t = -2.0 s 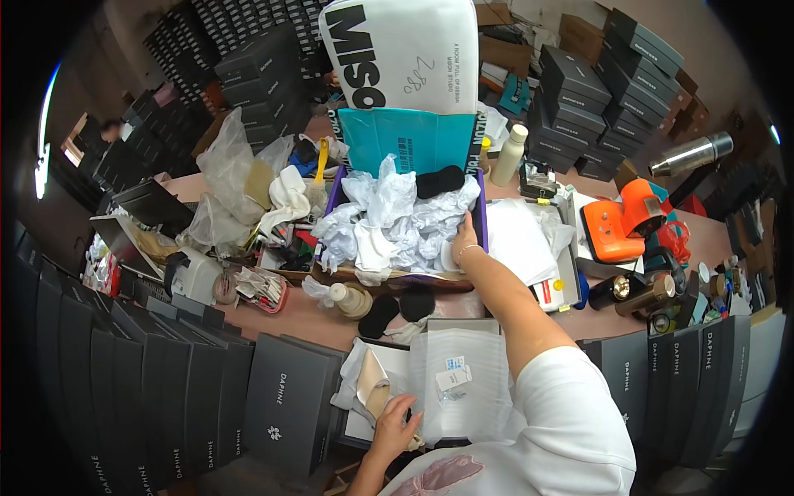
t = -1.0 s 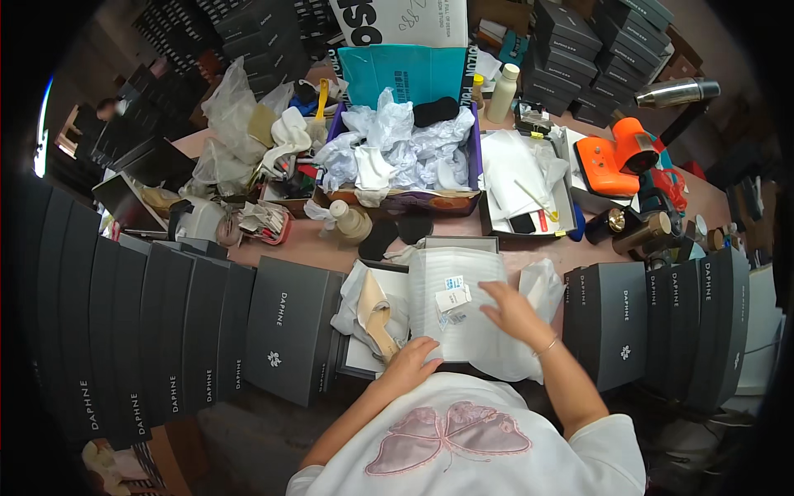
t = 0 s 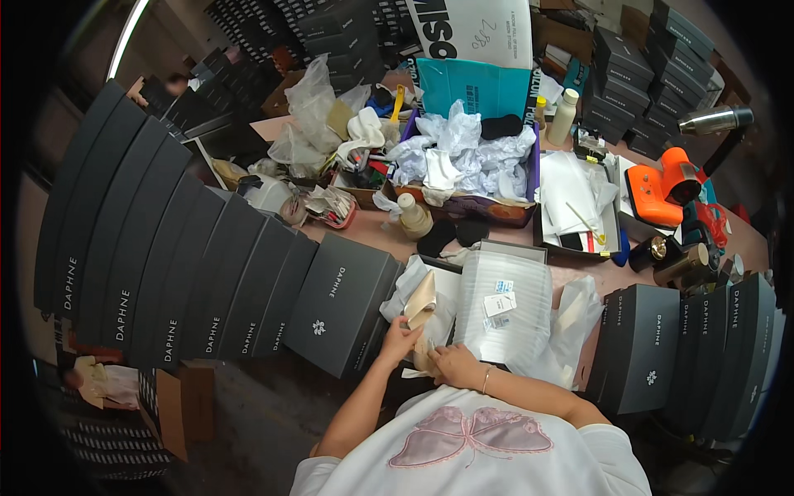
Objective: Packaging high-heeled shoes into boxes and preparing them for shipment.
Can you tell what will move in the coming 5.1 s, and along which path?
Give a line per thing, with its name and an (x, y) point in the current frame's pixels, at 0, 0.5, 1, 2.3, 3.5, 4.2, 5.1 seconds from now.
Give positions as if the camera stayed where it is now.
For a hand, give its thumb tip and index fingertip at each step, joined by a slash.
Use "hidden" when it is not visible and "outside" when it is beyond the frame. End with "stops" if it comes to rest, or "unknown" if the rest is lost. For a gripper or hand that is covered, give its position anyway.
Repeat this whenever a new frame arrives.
beige high-heeled shoe: (419, 317) (407, 319) (466, 327) (482, 332) (431, 328) stops
crumpled tissue wad: hidden hidden (464, 306) (484, 318) (506, 310) stops
left hand: (419, 326)/(410, 322) (397, 310)/(398, 305) (467, 340)/(476, 328) (488, 345)/(478, 333) (427, 330)/(431, 325) (428, 343)/(436, 347) (429, 338)/(437, 342)
right hand: (433, 384)/(427, 355) (454, 322)/(454, 299) (476, 311)/(475, 299) (484, 332)/(489, 311) (422, 191)/(415, 180) (390, 165)/(394, 160) (364, 148)/(368, 139)

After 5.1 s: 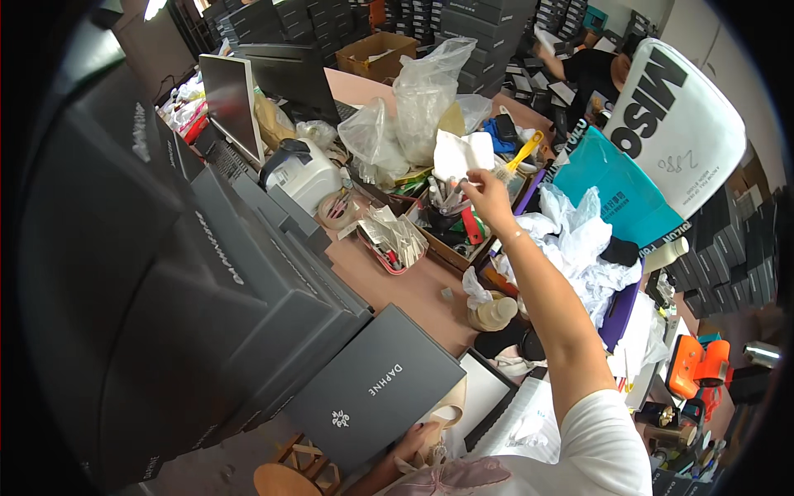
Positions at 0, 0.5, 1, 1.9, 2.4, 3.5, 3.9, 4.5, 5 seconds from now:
beige high-heeled shoe: (447, 412) (436, 413) (440, 420) (447, 415) (447, 431) (505, 448) (492, 461) (497, 466) (512, 449)
white toe shaper insert: hidden (441, 403) hidden hidden (458, 419) (554, 427) stops
left hand: (435, 423)/(441, 426) (432, 413)/(440, 406) (436, 420)/(442, 421) (432, 423)/(439, 429) (443, 434)/(454, 426) (494, 435)/(503, 427) (512, 405)/(507, 387) (506, 405)/(512, 392) (493, 432)/(513, 422)
right hand: (462, 190)/(469, 179) (551, 349)/(548, 337) (461, 230)/(464, 230) (445, 196)/(444, 190) (524, 416)/(525, 406) (504, 425)/(498, 418) (483, 444)/(481, 436) (480, 468)/(489, 445) (495, 452)/(516, 412)

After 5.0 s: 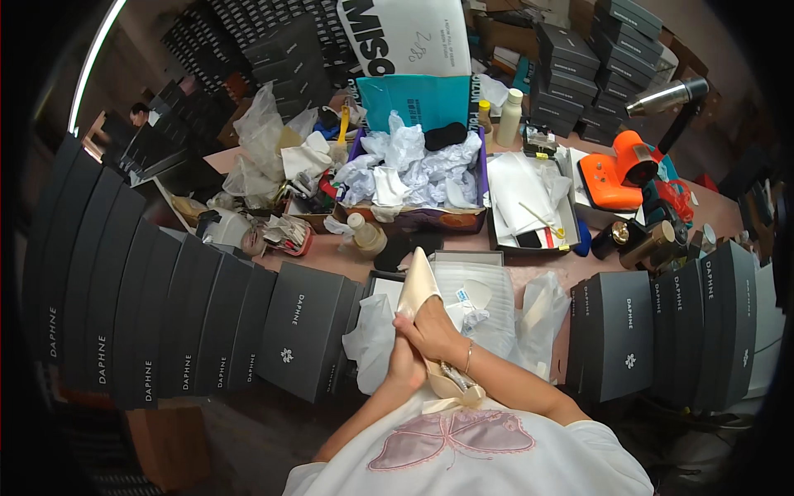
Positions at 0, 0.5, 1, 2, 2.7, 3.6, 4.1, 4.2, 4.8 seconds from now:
beige high-heeled shoe: (428, 322) (405, 320) (422, 322) (420, 335) (410, 339) (420, 336) (439, 348) (443, 354) (426, 338)
white toe shaper insert: (475, 295) (459, 308) (441, 321) (408, 336) (412, 320) (427, 327) hidden hidden hidden
crumpled tissue wad: (469, 317) (469, 317) (469, 317) (469, 317) (465, 302) (470, 301) (434, 320) (433, 321) (423, 326)
left hand: (394, 311)/(420, 302) (389, 304)/(427, 302) (396, 308)/(430, 301) (421, 344)/(421, 333) (406, 328)/(423, 335) (430, 347)/(430, 327) (424, 331)/(445, 332) (426, 336)/(445, 336) (409, 326)/(435, 326)
right hand: (395, 322)/(410, 290) (471, 291)/(475, 278) (453, 310)/(455, 304) (421, 337)/(418, 328) (467, 310)/(469, 299) (460, 310)/(464, 301) (436, 315)/(428, 289) (432, 317)/(427, 286) (431, 337)/(434, 323)

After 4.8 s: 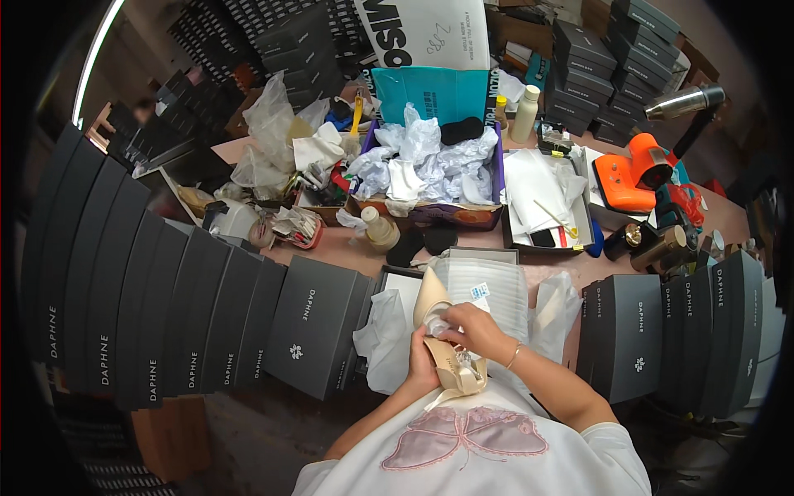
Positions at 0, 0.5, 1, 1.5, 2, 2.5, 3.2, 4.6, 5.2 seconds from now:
beige high-heeled shoe: (443, 337) (456, 336) (415, 295) stops
beige high-heeled shoe: (551, 312) (551, 312) (550, 316) (658, 267) (629, 271) (537, 275) (452, 322) (462, 340) (430, 335)
white shoe dust bag: (552, 317) (552, 317) (553, 322) (652, 275) (617, 279) (531, 279) (419, 344) (496, 313) (496, 313)
white foam wrapping sheet: (485, 301) (485, 301) (485, 301) (520, 310) (505, 307) (519, 302) stops
crumpled tissue wad: (437, 324) (447, 310) hidden hidden hidden hidden hidden hidden hidden
crumpled tissue wad: hidden hidden hidden hidden hidden hidden hidden (484, 295) (474, 312)
left hand: (421, 323)/(448, 324) (438, 329)/(454, 339) (438, 321)/(425, 293) (520, 369)/(514, 298) (520, 336)/(523, 313) (515, 340)/(505, 306) (393, 312)/(410, 303) (460, 293)/(490, 318) (399, 320)/(437, 316)
right hand: (444, 335)/(448, 321) (444, 314)/(457, 280) (525, 348)/(536, 339) (634, 301)/(638, 289) (606, 300)/(607, 285) (521, 310)/(527, 303) (474, 331)/(471, 296) (483, 312)/(489, 287) (474, 319)/(477, 316)

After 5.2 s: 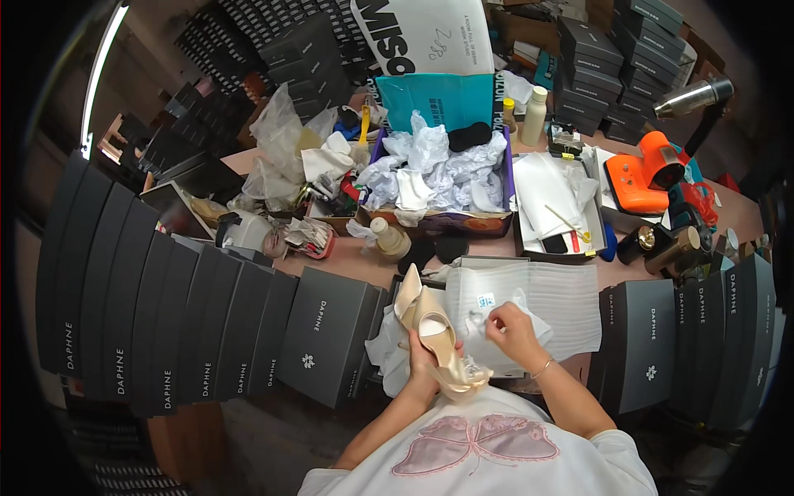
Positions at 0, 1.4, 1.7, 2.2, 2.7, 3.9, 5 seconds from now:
beige high-heeled shoe: (439, 345) (462, 354) (437, 351) (448, 346) (440, 349) (450, 355) (446, 354)
white toe shaper insert: (432, 327) hidden (499, 301) (487, 292) (487, 292) (447, 349) (441, 333)
left hand: (409, 329)/(447, 325) (429, 328)/(462, 326) (412, 332)/(446, 334) (418, 324)/(439, 320) (417, 296)/(427, 296) (420, 336)/(451, 331) (439, 339)/(461, 343)
right hand: (483, 328)/(486, 325) (457, 345)/(457, 340) (485, 332)/(490, 324) (417, 330)/(422, 332) (407, 337)/(411, 309) (469, 363)/(462, 356) (487, 328)/(488, 313)

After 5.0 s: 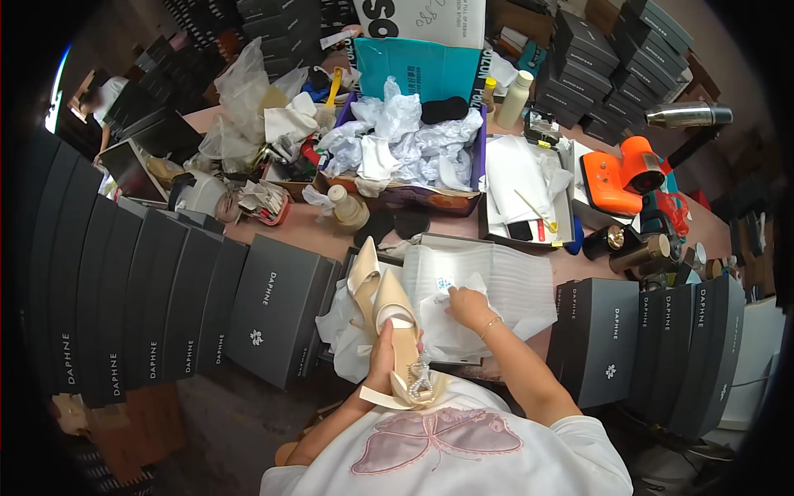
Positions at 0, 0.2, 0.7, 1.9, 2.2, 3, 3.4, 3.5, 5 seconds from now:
beige high-heeled shoe: (399, 337) (406, 333) (423, 325) (437, 326) (437, 325) (440, 325) (441, 323) (442, 324) (433, 324)
crumpled tissue wad: (447, 299) (440, 303) (424, 306) hidden hidden hidden hidden hidden (430, 307)
left hand: (394, 322)/(416, 326) (394, 315)/(415, 317) (407, 312)/(424, 305) (416, 304)/(410, 293) (413, 306)/(408, 296) (415, 305)/(408, 297) (414, 306)/(409, 298) (414, 305)/(411, 298) (432, 336)/(432, 317)
right hand: (443, 312)/(445, 296) (437, 320)/(440, 301) (423, 320)/(429, 274) (436, 316)/(444, 261) (437, 315)/(446, 260) (439, 315)/(448, 259) (438, 315)/(447, 259) (438, 315)/(448, 259) (446, 308)/(447, 276)

